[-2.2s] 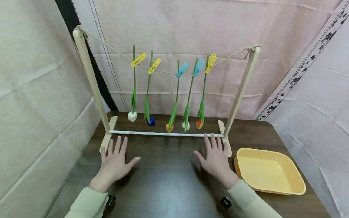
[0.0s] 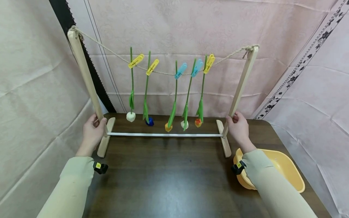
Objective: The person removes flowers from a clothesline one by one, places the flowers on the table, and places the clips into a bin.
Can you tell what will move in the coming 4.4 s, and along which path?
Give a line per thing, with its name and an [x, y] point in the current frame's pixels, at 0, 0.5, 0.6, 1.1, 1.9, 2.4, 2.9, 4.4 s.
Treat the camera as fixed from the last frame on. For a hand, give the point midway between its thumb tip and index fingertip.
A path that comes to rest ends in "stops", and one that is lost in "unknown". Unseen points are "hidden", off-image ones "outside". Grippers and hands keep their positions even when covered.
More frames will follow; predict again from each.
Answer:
wooden clothesline rack: [165, 135] [164, 136] [164, 137] [161, 144] [160, 149] stops
red-orange tulip: [201, 103] [200, 101] [200, 103] [200, 111] [200, 117] stops
white tulip: [187, 105] [185, 103] [185, 105] [184, 113] [183, 119] [188, 97] stops
yellow-orange tulip: [174, 106] [173, 102] [173, 104] [171, 113] [170, 118] [172, 115] stops
blue tulip: [146, 99] [145, 96] [144, 98] [138, 107] stops
yellow clothespin: [209, 64] [208, 65] [208, 66] [207, 72] [207, 77] stops
blue clothespin: [197, 68] [196, 68] [196, 69] [193, 76] [193, 81] stops
blue clothespin: [181, 71] [180, 71] [179, 72] [176, 79] [174, 84] stops
yellow clothespin: [152, 67] [151, 67] [150, 68] [144, 75] [142, 79] stops
left hand: [101, 114] [96, 115] [96, 116] [89, 122] [86, 128] [85, 127] [93, 121] [197, 102]
right hand: [228, 114] [228, 114] [229, 115] [229, 122] [230, 129] [232, 126] [243, 102] [211, 68]

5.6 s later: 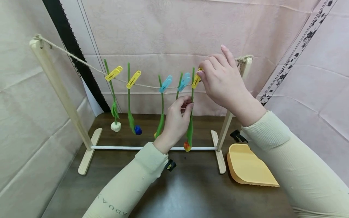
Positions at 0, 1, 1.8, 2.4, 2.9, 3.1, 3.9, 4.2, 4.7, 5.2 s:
red-orange tulip: [191, 119] [185, 124] [161, 147] [138, 169] [132, 172] [132, 173] stops
yellow clothespin: [197, 79] [197, 74] [211, 112] [240, 143] [246, 151] [245, 153] [243, 156] [241, 156] [241, 156] [242, 163]
left hand: [192, 101] [188, 110] [174, 147] [156, 167] [151, 171] [151, 172] [152, 173] stops
right hand: [200, 69] [200, 67] [213, 114] [235, 145] [240, 153] [240, 155] [239, 158] [238, 158] [237, 158] [238, 152]

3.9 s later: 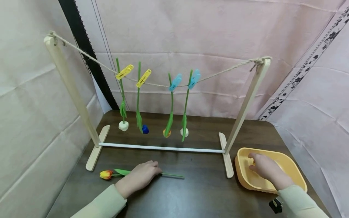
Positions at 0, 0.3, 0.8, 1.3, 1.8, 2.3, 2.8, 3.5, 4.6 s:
red-orange tulip: [140, 174] [140, 174] [140, 174] [141, 174] [154, 175] stops
yellow clothespin: [254, 162] [252, 162] [252, 162] [253, 170] stops
left hand: [159, 174] [159, 174] [158, 174] [160, 174] [176, 140] [183, 109] [188, 104] [189, 105] [187, 108]
right hand: [248, 163] [248, 162] [247, 162] [248, 157] [229, 127] [208, 90] [196, 71] [196, 73] [195, 78]

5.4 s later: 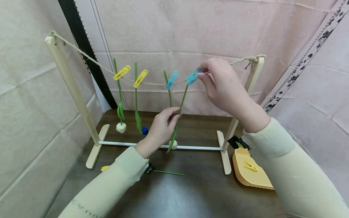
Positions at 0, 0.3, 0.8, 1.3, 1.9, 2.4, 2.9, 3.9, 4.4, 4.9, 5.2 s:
white tulip: [177, 123] [170, 127] [162, 138] [155, 149] [147, 161] [143, 166] [143, 166] [142, 166] [145, 167] stops
blue clothespin: [194, 76] [201, 79] [210, 102] [221, 130] [242, 146] [253, 154] [251, 158] [254, 167] [250, 165] stops
left hand: [180, 115] [175, 121] [173, 135] [169, 147] [158, 163] [156, 169] [155, 168] [155, 170] [162, 147] [166, 119] [165, 109]
right hand: [199, 73] [207, 76] [213, 107] [220, 133] [238, 149] [249, 158] [251, 163] [250, 161] [230, 138] [205, 113] [194, 95]

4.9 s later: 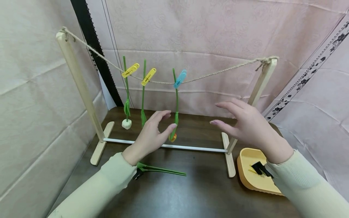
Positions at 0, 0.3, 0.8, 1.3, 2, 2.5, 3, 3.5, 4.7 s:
yellow-orange tulip: [177, 113] [177, 113] [177, 113] [177, 113] [180, 114] [177, 114] [174, 117] [171, 123] [153, 151]
blue clothespin: [180, 79] [180, 79] [180, 79] [180, 79] [179, 83] [179, 84] [177, 80] [184, 75] [224, 129]
left hand: [172, 119] [172, 108] [176, 102] [178, 102] [179, 102] [177, 102] [175, 105] [174, 112] [170, 151]
right hand: [213, 115] [202, 96] [185, 73] [182, 74] [179, 78] [180, 80] [180, 76] [188, 72] [222, 131]

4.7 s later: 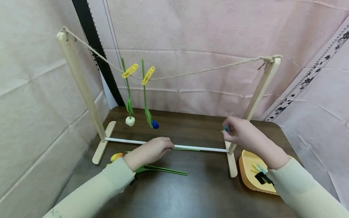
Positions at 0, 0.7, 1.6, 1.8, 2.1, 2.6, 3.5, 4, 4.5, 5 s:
yellow-orange tulip: [154, 151] [147, 161] [146, 163] [146, 163] stops
blue clothespin: [226, 129] [256, 155] [262, 163] [262, 164] [263, 166] [264, 169] hidden hidden hidden hidden
left hand: [172, 151] [164, 165] [162, 167] [162, 166] [162, 166] [164, 151] [146, 100] [144, 95] [147, 99] [145, 99]
right hand: [224, 131] [251, 156] [258, 163] [258, 163] [257, 164] [249, 153] [187, 98] [156, 77] [148, 73] [147, 71]

